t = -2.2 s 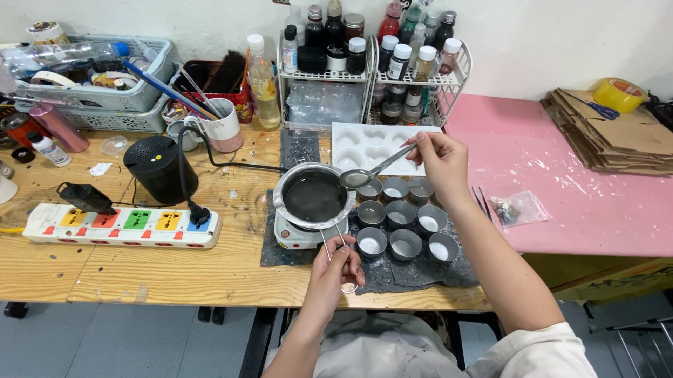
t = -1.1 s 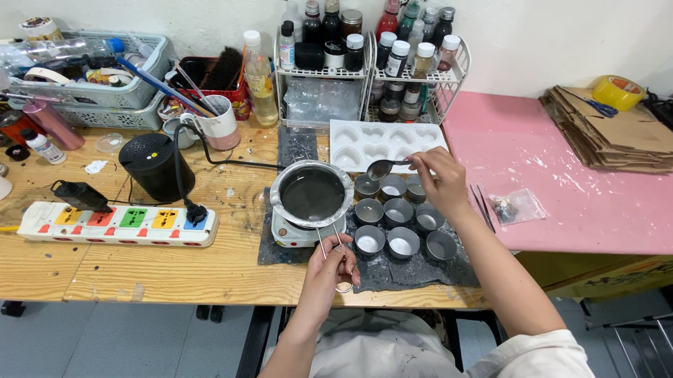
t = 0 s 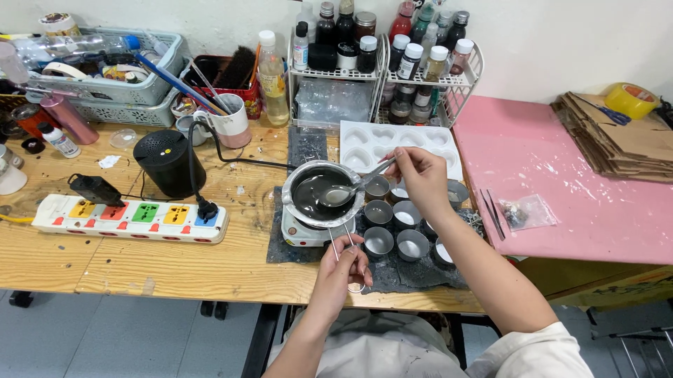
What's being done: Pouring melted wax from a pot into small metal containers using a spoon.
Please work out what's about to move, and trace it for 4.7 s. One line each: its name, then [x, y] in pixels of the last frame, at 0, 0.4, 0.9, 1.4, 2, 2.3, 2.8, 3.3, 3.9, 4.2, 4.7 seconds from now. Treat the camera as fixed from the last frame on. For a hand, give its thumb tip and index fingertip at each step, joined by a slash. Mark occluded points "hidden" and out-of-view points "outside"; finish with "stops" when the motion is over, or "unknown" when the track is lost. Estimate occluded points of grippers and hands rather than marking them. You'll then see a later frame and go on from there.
metal spoon: [360, 183] [384, 176] [436, 191] [444, 195] [395, 164] [352, 183] [360, 184] [403, 189] [414, 220] [412, 223] [381, 177]
left hand: [353, 247]/[362, 242] [352, 246]/[361, 242] [350, 246]/[360, 241] [350, 246]/[359, 242] [350, 247]/[359, 244] [350, 247]/[359, 244] [347, 248]/[357, 243] stops
right hand: [398, 151]/[388, 157] [426, 146]/[415, 152] [479, 168]/[467, 173] [477, 184]/[471, 185] [435, 159]/[428, 157] [367, 172]/[364, 170] [397, 150]/[387, 156] [448, 158]/[436, 163] [446, 207]/[440, 206] [444, 220]/[440, 217] [414, 174]/[408, 172]

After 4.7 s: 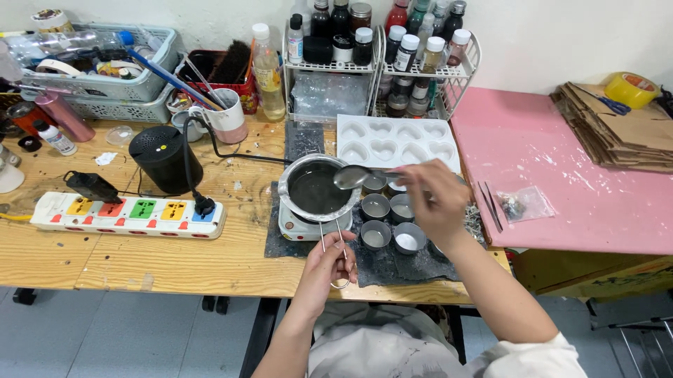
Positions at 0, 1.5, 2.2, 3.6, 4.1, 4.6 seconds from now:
metal melting pot with wire handle: [320, 189] [322, 185] [323, 186] [360, 204] [393, 208] [399, 202]
metal spoon: [374, 172] [448, 213] [449, 227] [396, 205] [432, 213] [489, 220]
left hand: [340, 243]/[354, 239] [333, 243]/[350, 238] [332, 244]/[351, 240] [361, 261]/[383, 268] [389, 267]/[409, 278] [399, 258]/[417, 268]
right hand: [408, 170]/[402, 167] [496, 195]/[485, 196] [482, 233]/[480, 231] [427, 200]/[422, 197] [484, 197]/[471, 196] [548, 209]/[537, 207]

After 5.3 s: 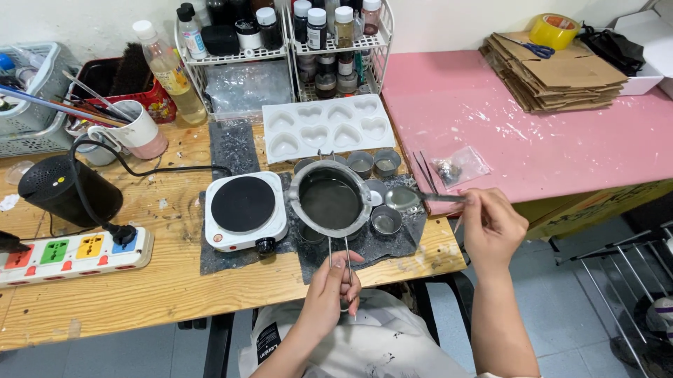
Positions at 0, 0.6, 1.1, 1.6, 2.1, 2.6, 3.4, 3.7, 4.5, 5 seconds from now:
metal melting pot with wire handle: [330, 200] [349, 202] [329, 199] [320, 197] [324, 194] [338, 193] [315, 189] [307, 186] [295, 182] [296, 178]
metal spoon: [426, 197] [382, 200] [424, 198] [426, 208] [406, 184] [372, 180] [411, 176] [411, 181] [340, 157] [329, 167]
left hand: [339, 259]/[360, 263] [354, 261]/[375, 268] [339, 258]/[361, 262] [330, 254]/[353, 258] [334, 249]/[356, 254] [346, 250]/[365, 255] [329, 244]/[350, 247] [322, 241]/[345, 244] [324, 234]/[345, 231] [331, 228]/[349, 224]
right hand: [469, 192]/[463, 190] [428, 182]/[420, 182] [477, 180]/[465, 180] [472, 190]/[463, 190] [432, 182]/[428, 179] [405, 171]/[399, 169] [451, 156]/[443, 157] [441, 170]/[436, 167] [376, 148]/[368, 146] [362, 132]/[350, 141]

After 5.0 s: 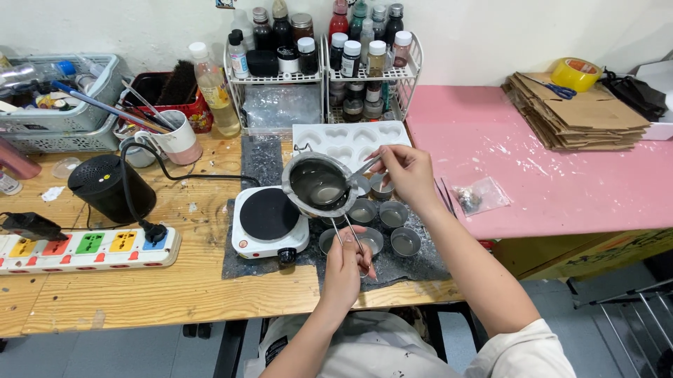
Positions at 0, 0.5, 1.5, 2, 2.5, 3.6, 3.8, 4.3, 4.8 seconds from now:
metal melting pot with wire handle: [320, 186] [314, 183] [305, 184] [321, 185] [317, 185] [260, 196] [262, 198] [278, 199] [291, 203]
metal spoon: [350, 178] [371, 166] [385, 163] [352, 169] [369, 165] [366, 163] [355, 164] [316, 174] [335, 185]
left hand: [348, 234]/[365, 233] [341, 228]/[358, 228] [334, 229]/[352, 228] [349, 232]/[366, 233] [344, 232]/[360, 232] [276, 251]/[304, 249] [276, 254]/[304, 253] [295, 258]/[322, 259] [307, 262]/[331, 265]
right hand: [382, 148]/[371, 156] [410, 133]/[398, 141] [404, 148]/[398, 149] [379, 153]/[372, 152] [411, 135]/[399, 141] [392, 148]/[385, 148] [372, 160]/[367, 156] [354, 157]/[347, 157] [372, 151]/[362, 156]

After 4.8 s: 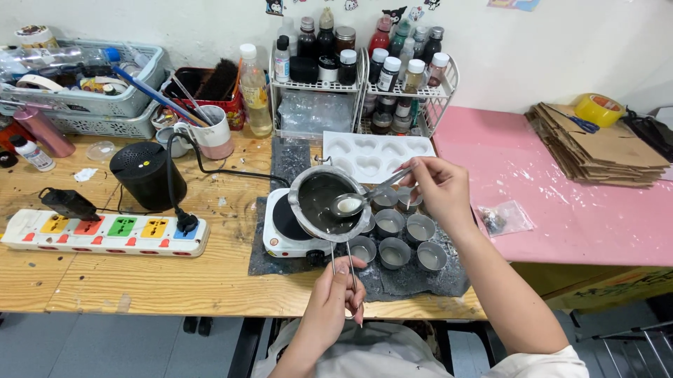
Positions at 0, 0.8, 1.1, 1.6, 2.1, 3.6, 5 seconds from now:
metal melting pot with wire handle: [330, 205] [303, 193] [304, 195] [311, 199] [348, 208] [340, 201] [403, 211]
metal spoon: [373, 192] [396, 201] [398, 205] [391, 229] [442, 197] [436, 231] [437, 217]
left hand: [342, 264]/[362, 269] [321, 250]/[344, 253] [318, 252]/[342, 255] [322, 257]/[346, 261] [351, 266]/[372, 275] [347, 257]/[368, 264] [405, 266]/[421, 278]
right hand: [414, 162]/[403, 167] [429, 180]/[420, 183] [434, 183]/[423, 187] [420, 232]/[416, 226] [501, 201]/[488, 199] [480, 219]/[469, 217] [483, 206]/[473, 205]

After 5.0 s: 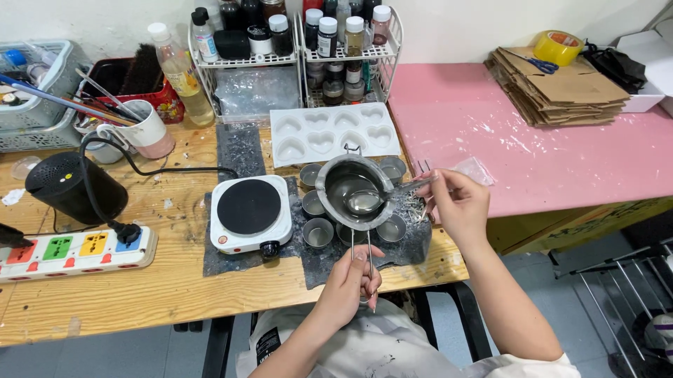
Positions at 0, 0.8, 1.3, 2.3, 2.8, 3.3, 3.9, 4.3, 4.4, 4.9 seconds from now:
metal melting pot with wire handle: [354, 192] [319, 188] [321, 188] [339, 170] [327, 167] [320, 166] [335, 166] [350, 168] [351, 168] [329, 164]
metal spoon: [390, 193] [429, 212] [416, 187] [371, 164] [400, 147] [400, 153] [412, 145] [383, 165] [382, 167] [426, 151]
left hand: [361, 250]/[380, 258] [331, 244]/[352, 248] [332, 242]/[353, 247] [351, 221]/[369, 226] [342, 218]/[360, 223] [335, 215]/[355, 221] [348, 217]/[366, 222] [362, 222]/[377, 226] [362, 221]/[378, 226] [343, 215]/[362, 221]
right hand: [434, 176]/[425, 176] [475, 200]/[466, 198] [452, 186]/[445, 182] [404, 147]/[397, 146] [439, 130]/[430, 132] [431, 142]/[425, 143] [450, 148]/[442, 147] [413, 147]/[405, 147] [421, 144]/[411, 146] [470, 133]/[460, 135]

